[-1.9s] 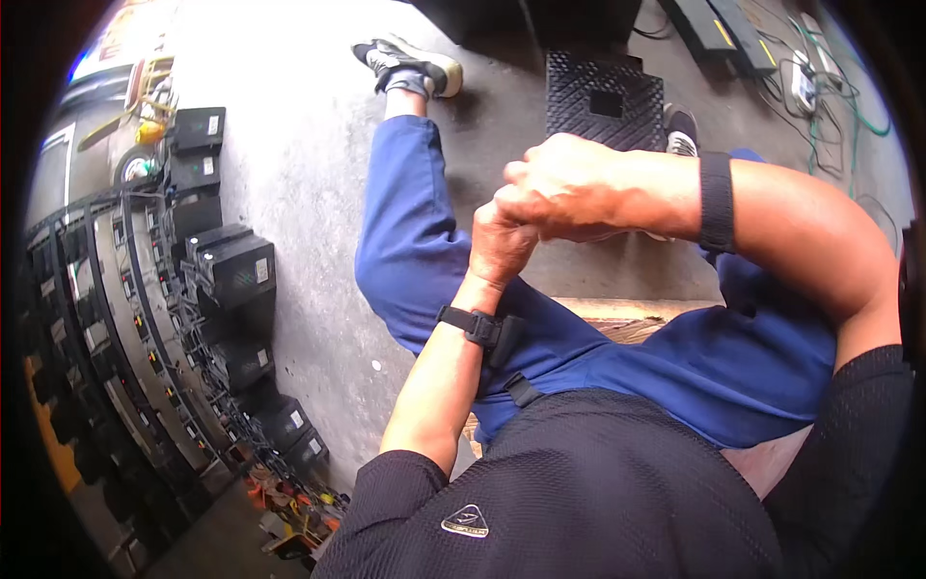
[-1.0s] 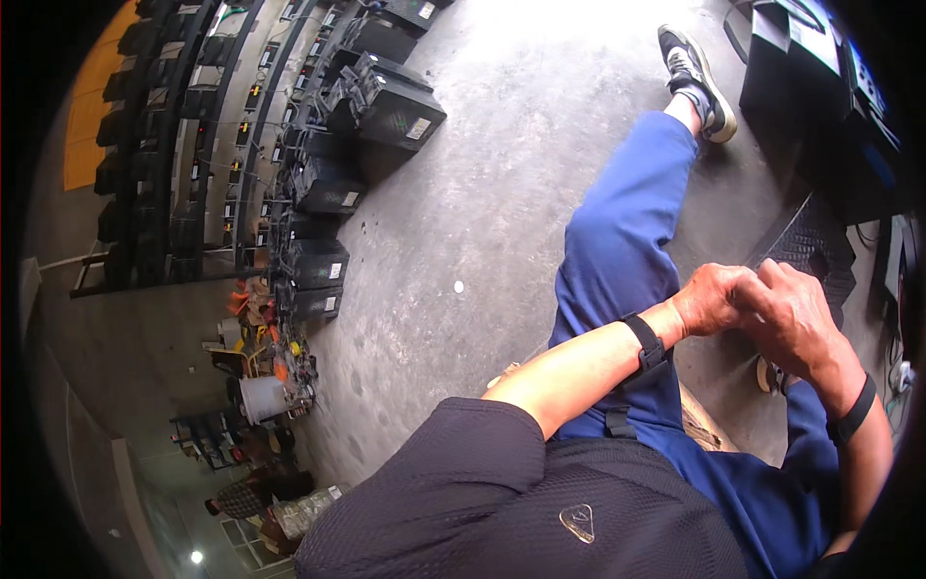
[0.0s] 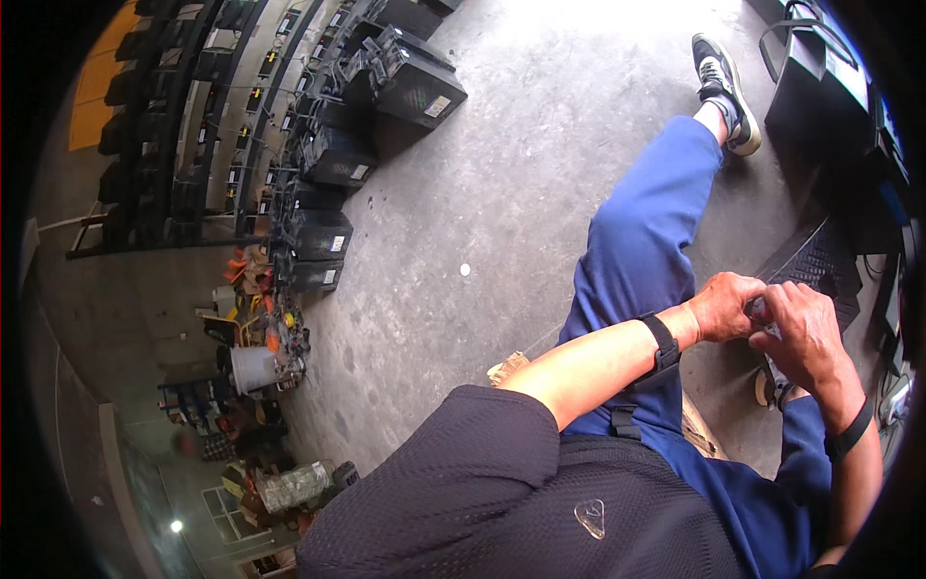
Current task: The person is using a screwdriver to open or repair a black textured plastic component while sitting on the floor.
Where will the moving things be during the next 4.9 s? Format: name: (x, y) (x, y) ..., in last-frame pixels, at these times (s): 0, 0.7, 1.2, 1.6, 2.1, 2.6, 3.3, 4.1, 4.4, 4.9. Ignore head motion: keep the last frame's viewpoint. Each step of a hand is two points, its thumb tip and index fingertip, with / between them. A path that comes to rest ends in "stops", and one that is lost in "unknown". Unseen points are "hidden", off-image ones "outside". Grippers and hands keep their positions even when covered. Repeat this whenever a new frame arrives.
gray and red screwdriver: (757, 308) (760, 306) (754, 308) (754, 308) (758, 311) (760, 308) (749, 304) (762, 304) (772, 305) (790, 304)
left hand: (760, 343)/(763, 311) (762, 335)/(765, 304) (764, 337)/(768, 306) (765, 339)/(771, 310) (766, 342)/(771, 308) (766, 338)/(775, 305) (750, 326)/(758, 298) (728, 301)/(735, 275) stops
right hand: (765, 333)/(768, 306) (770, 324)/(773, 307) (768, 328)/(773, 309) (771, 327)/(773, 308) (771, 331)/(773, 309) (775, 328)/(774, 311) (755, 324)/(767, 303) (766, 321)/(772, 301) (776, 323)/(783, 297) (803, 328)/(807, 289)

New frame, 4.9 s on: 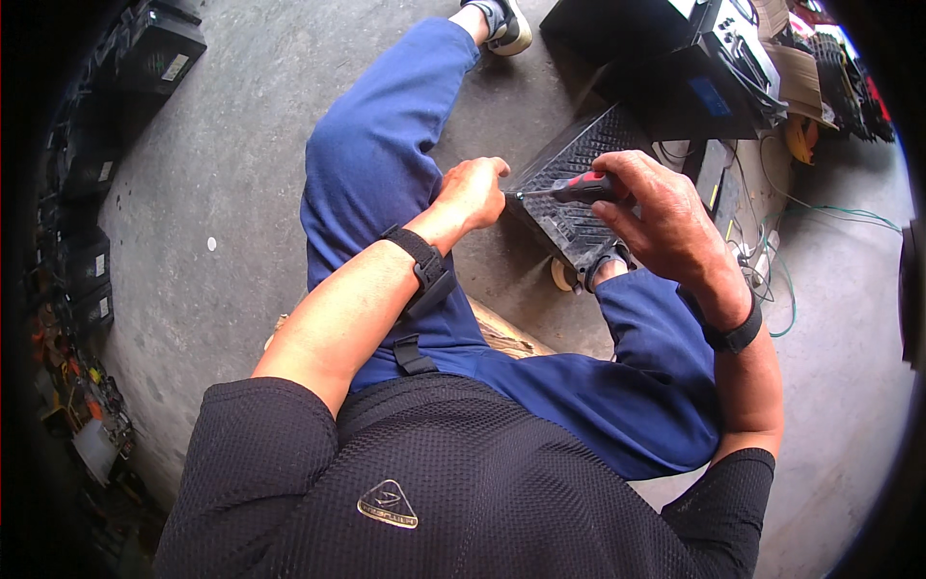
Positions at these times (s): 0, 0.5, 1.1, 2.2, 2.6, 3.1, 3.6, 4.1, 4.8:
gray and red screwdriver: (579, 188) (604, 180) (610, 185) (666, 236) (665, 243) (672, 238) (668, 240) (722, 233) (631, 313)
small dark screw: hidden (526, 185) (533, 188) (707, 8) hidden hidden hidden hidden hidden
left hand: (497, 194)/(501, 172) (516, 200)/(521, 174) (529, 199)/(534, 183) (709, 6)/(708, 0) (713, 27)/(715, 28) (717, 28)/(722, 31) (728, 22)/(732, 22) (566, 131)/(560, 120) (537, 229)/(514, 237)
right hand: (601, 210)/(601, 170) (631, 202)/(633, 163) (638, 206)/(641, 167) (676, 249)/(675, 230) (676, 261)/(677, 241) (682, 255)/(681, 237) (679, 258)/(679, 237) (733, 243)/(736, 238) (634, 333)/(654, 316)

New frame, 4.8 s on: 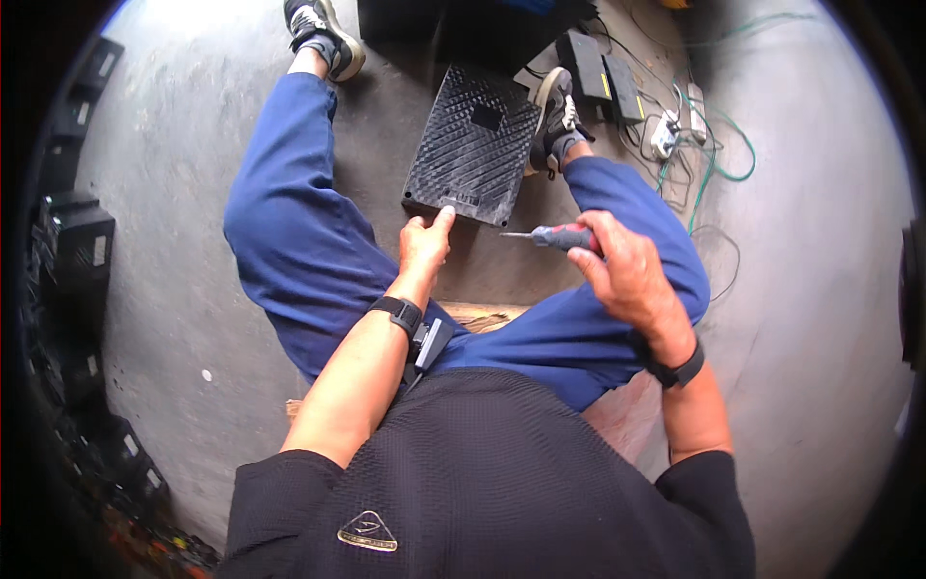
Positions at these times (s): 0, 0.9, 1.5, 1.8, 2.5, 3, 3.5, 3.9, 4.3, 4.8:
gray and red screwdriver: (560, 236) (528, 234) (523, 226) (521, 226) (530, 230) (531, 233) (528, 236) (521, 238) stops
left hand: (452, 209)/(440, 227) (473, 213)/(473, 240) (498, 235)/(486, 246) (501, 242)/(495, 226) (523, 248)/(534, 214) (531, 251)/(536, 216) (526, 257)/(528, 219) (526, 259)/(530, 219) (523, 251)/(530, 216) (527, 248)/(534, 211)
right hand: (575, 253)/(584, 226) (533, 257)/(543, 233) (524, 246)/(544, 229) (528, 248)/(543, 228) (533, 250)/(534, 228) (542, 248)/(538, 232) (529, 253)/(535, 234) (529, 251)/(536, 231) (527, 252)/(533, 235) (529, 246)/(535, 224)

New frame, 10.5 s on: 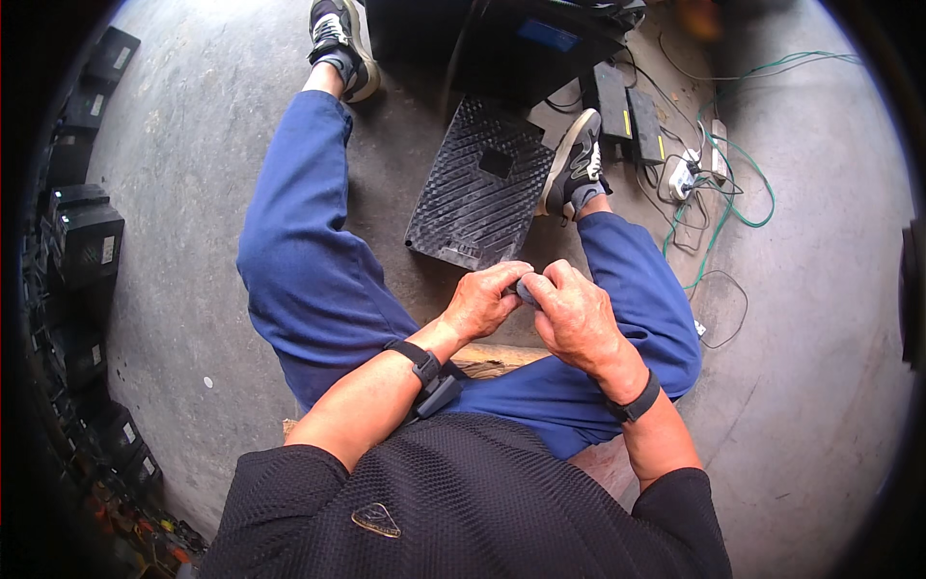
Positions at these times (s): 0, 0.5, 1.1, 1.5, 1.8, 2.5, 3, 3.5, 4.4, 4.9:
gray and red screwdriver: (525, 289) (528, 291) (526, 295) (525, 292) (523, 295) (518, 285) (523, 284) (519, 285) (533, 293) (553, 304)
left hand: (512, 295)/(531, 269) (521, 296)/(531, 273) (520, 299)/(533, 272) (520, 302)/(534, 274) (520, 303)/(533, 276) (498, 288)/(502, 261) (498, 303)/(489, 298) stops
right hand: (528, 311)/(534, 284) (538, 308)/(537, 283) (534, 313)/(530, 291) (539, 308)/(531, 284) (527, 308)/(522, 283) (528, 311)/(531, 284) (539, 312)/(529, 277) (540, 304)/(518, 280) (555, 317)/(543, 293) (574, 329)/(569, 303)

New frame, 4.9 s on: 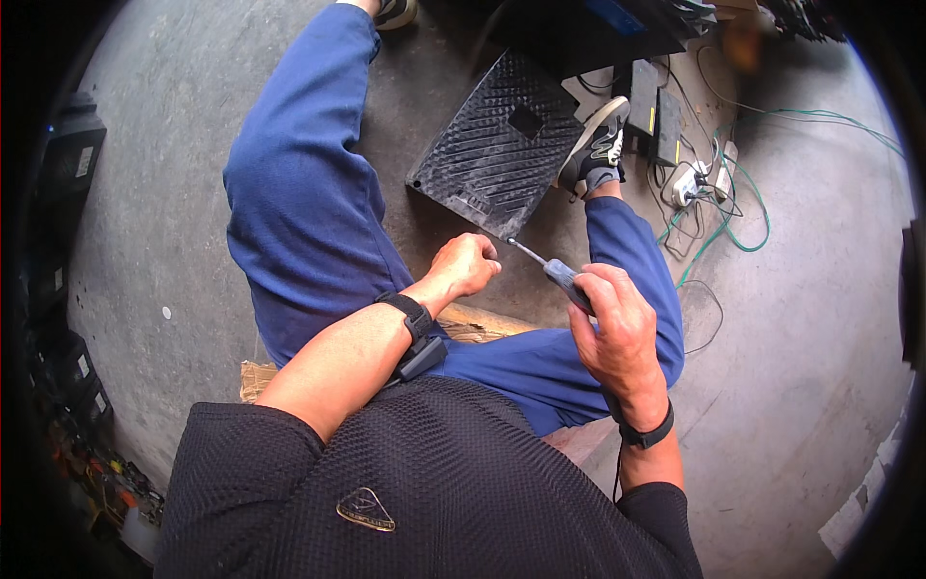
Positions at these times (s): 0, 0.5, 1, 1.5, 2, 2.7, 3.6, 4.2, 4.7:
gray and red screwdriver: (564, 278) (576, 285) (575, 275) (675, 228) (619, 219) (615, 217) (658, 223) (648, 215) (647, 212)
small dark screw: (511, 240) (510, 240) (508, 237) outside outside hidden hidden hidden hidden
left hand: (495, 268)/(487, 260) (508, 255)/(507, 229) (507, 240)/(508, 227) outside outside outside outside outside outside
right hand: (579, 308)/(582, 280) (591, 317)/(598, 289) (588, 313)/(597, 281) (678, 238)/(681, 220) (632, 228)/(627, 212) (625, 227)/(620, 209) (671, 237)/(672, 218) (661, 228)/(661, 211) (663, 230)/(659, 210)

